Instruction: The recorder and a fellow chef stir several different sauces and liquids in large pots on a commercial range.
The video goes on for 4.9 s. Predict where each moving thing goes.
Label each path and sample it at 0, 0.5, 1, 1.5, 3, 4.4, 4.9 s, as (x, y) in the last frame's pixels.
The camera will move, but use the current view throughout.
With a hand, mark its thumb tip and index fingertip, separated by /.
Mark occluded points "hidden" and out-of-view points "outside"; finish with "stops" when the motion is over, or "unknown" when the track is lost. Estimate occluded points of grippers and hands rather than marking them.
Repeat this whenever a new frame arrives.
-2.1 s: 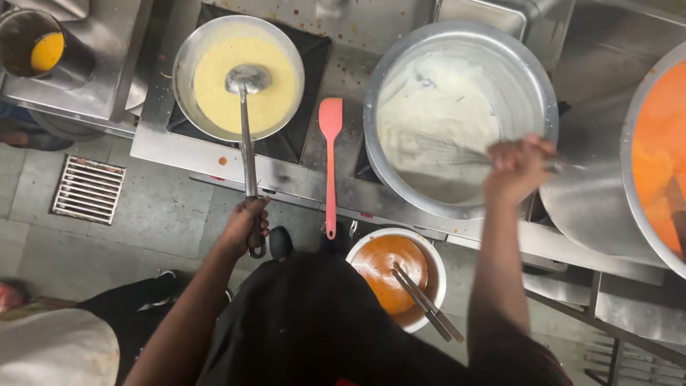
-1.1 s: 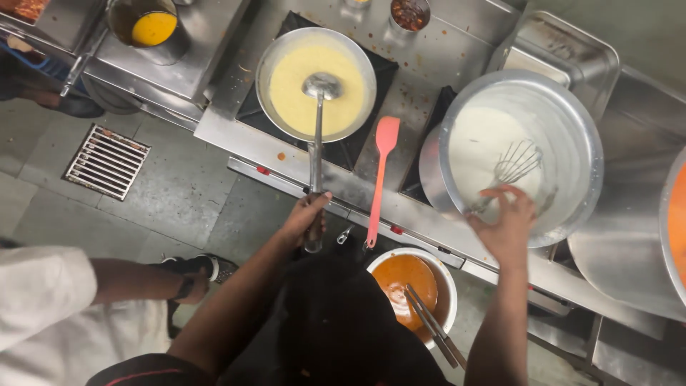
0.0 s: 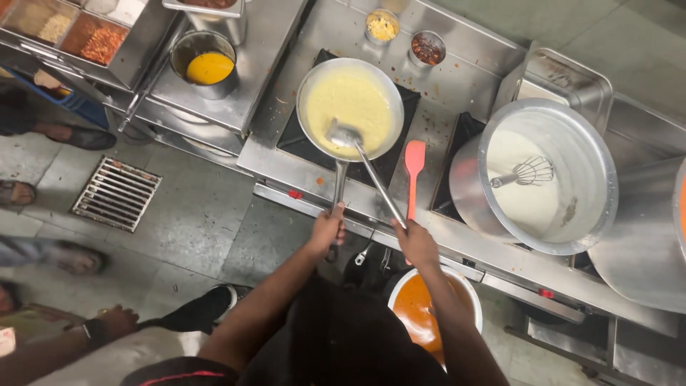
steel frying pan of yellow sauce: (349, 109) (345, 118) (355, 125) (366, 106) (355, 106) (349, 114) (347, 111)
long steel ladle with wooden grip: (374, 180) (389, 170) (384, 153) (390, 150) (398, 161) (356, 138) (374, 131)
left hand: (342, 203)/(340, 221) (351, 215)/(347, 238) (372, 220)/(370, 235) (378, 195)/(376, 210) (361, 202)/(357, 217) (318, 213)/(315, 222) (311, 209)/(305, 217)
right hand: (394, 221)/(404, 232) (399, 211)/(408, 225) (397, 198)/(403, 204) (413, 193)/(419, 195) (418, 206)/(422, 214) (365, 183)/(373, 190) (407, 166)/(410, 163)

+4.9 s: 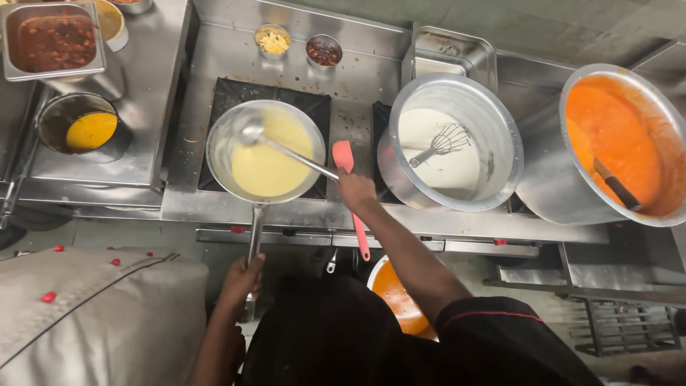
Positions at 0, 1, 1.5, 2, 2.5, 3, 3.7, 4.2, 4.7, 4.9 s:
steel frying pan of yellow sauce: (266, 151) (267, 131) (257, 111) (236, 87) (296, 129) (275, 117) (245, 97) (246, 101) (262, 101) (260, 102)
long steel ladle with wooden grip: (301, 159) (269, 188) (241, 166) (202, 149) (278, 175) (272, 169) (261, 147) (263, 152) (274, 154) (275, 154)
steel wire whisk: (435, 148) (435, 148) (435, 148) (435, 148) (435, 148) (435, 148) (449, 119) (438, 125) (440, 126) (434, 134)
red stove knob: (382, 235) (382, 235) (389, 208) (394, 197) (396, 213) (387, 212) (374, 209) stops
left hand: (262, 255)/(260, 265) (270, 242)/(275, 247) (220, 217)/(236, 226) (174, 201)/(197, 207) (267, 214)/(266, 214) (267, 214)/(274, 219) (264, 201)/(270, 205) (266, 205)/(272, 209) (279, 205)/(281, 208) (280, 206)/(283, 208)
right hand: (344, 181)/(345, 177) (382, 237)/(382, 237) (378, 208)/(384, 208) (388, 197)/(395, 199) (387, 214)/(394, 215) (442, 163)/(444, 153) (458, 115)/(459, 113) (458, 117)/(458, 120) (461, 140)/(453, 127) (455, 150)/(441, 138)

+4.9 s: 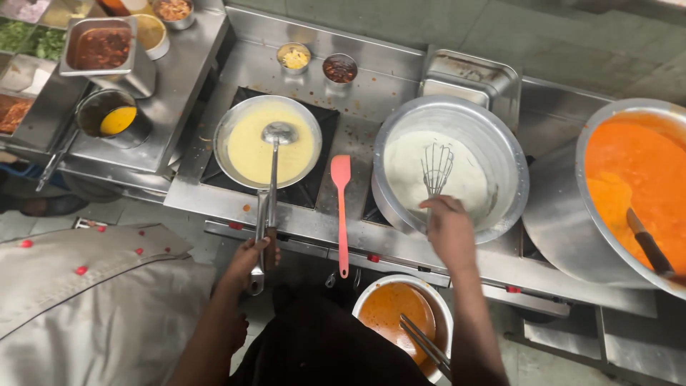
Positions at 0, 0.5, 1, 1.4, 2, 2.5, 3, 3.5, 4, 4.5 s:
steel frying pan of yellow sauce: (268, 143) (263, 148) (263, 140) (269, 143) (265, 156) (269, 159) (255, 159) (245, 152) (239, 156) (248, 137)
long steel ladle with wooden grip: (273, 190) (291, 194) (300, 194) (301, 191) (315, 188) (318, 183) (286, 190) (305, 182) (277, 195) (317, 181)
steel wire whisk: (434, 195) (447, 190) stops
left hand: (267, 240)/(272, 241) (286, 239)/(295, 242) (282, 226)/(286, 243) (289, 227)/(293, 245) (297, 240)/(301, 260) (283, 252)/(283, 266) (228, 249)/(226, 262) (229, 247)/(229, 259) (197, 244)/(199, 251) (253, 230)/(255, 241)
right hand: (438, 221)/(424, 207) (293, 226)/(297, 215) (319, 226)/(327, 220) (320, 221)/(331, 228) (332, 222)/(343, 229) (331, 223)/(339, 233) (334, 208)/(331, 193) (318, 222)/(325, 225) (319, 217)/(319, 209) (329, 221)/(335, 225)

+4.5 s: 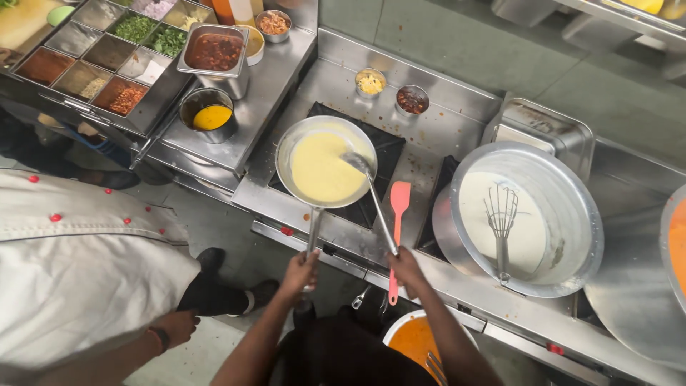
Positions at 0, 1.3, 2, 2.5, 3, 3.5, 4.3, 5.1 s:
steel frying pan of yellow sauce: (326, 162) (366, 164) (373, 187) (365, 163) (355, 155) (357, 171) (354, 160) (360, 173)
long steel ladle with wooden grip: (379, 211) (392, 221) (394, 217) (390, 214) (401, 214) (407, 213) (397, 211) (377, 193)
left hand: (317, 251)/(316, 261) (370, 251)/(371, 269) (396, 274)/(396, 293) (370, 249)/(369, 266) (365, 245)/(365, 261) (375, 259)/(373, 275) (363, 249)/(359, 260) (340, 258)/(334, 270)
right hand: (387, 253)/(390, 257) (415, 258)/(420, 259) (415, 255)/(421, 256) (417, 257)/(420, 256) (425, 252)/(430, 252) (425, 253)/(429, 255) (417, 252)/(423, 253) (387, 230)/(393, 237)

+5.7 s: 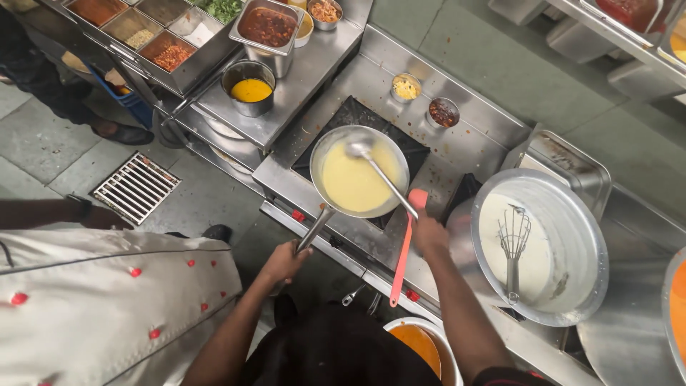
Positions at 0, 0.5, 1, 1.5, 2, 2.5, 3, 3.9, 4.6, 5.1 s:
steel frying pan of yellow sauce: (359, 172) (363, 156) (379, 142) stops
long steel ladle with wooden grip: (391, 187) (393, 185) (393, 211) (392, 187) stops
steel wire whisk: (512, 257) (512, 257) (512, 257) (512, 257) (549, 254) (590, 244) (631, 255) (619, 214) (684, 273) outside
red stove knob: (413, 296) (413, 296) hidden hidden hidden hidden hidden (420, 277) (423, 283) (456, 291)
left hand: (312, 249)/(302, 254) (342, 240)/(335, 250) (310, 249)/(314, 258) (349, 253)/(353, 253) (307, 204)/(318, 203) (323, 255)/(328, 258) (422, 287)/(424, 288) (413, 273)/(421, 286) (419, 279)/(424, 282) (457, 298)/(457, 290)
right hand: (414, 220)/(420, 216) (390, 220)/(393, 229) (410, 258)/(417, 259) (434, 243)/(437, 234) (549, 269)/(562, 259) (618, 262)/(622, 265) (675, 258)/(652, 266) (676, 219)/(661, 233) outside outside

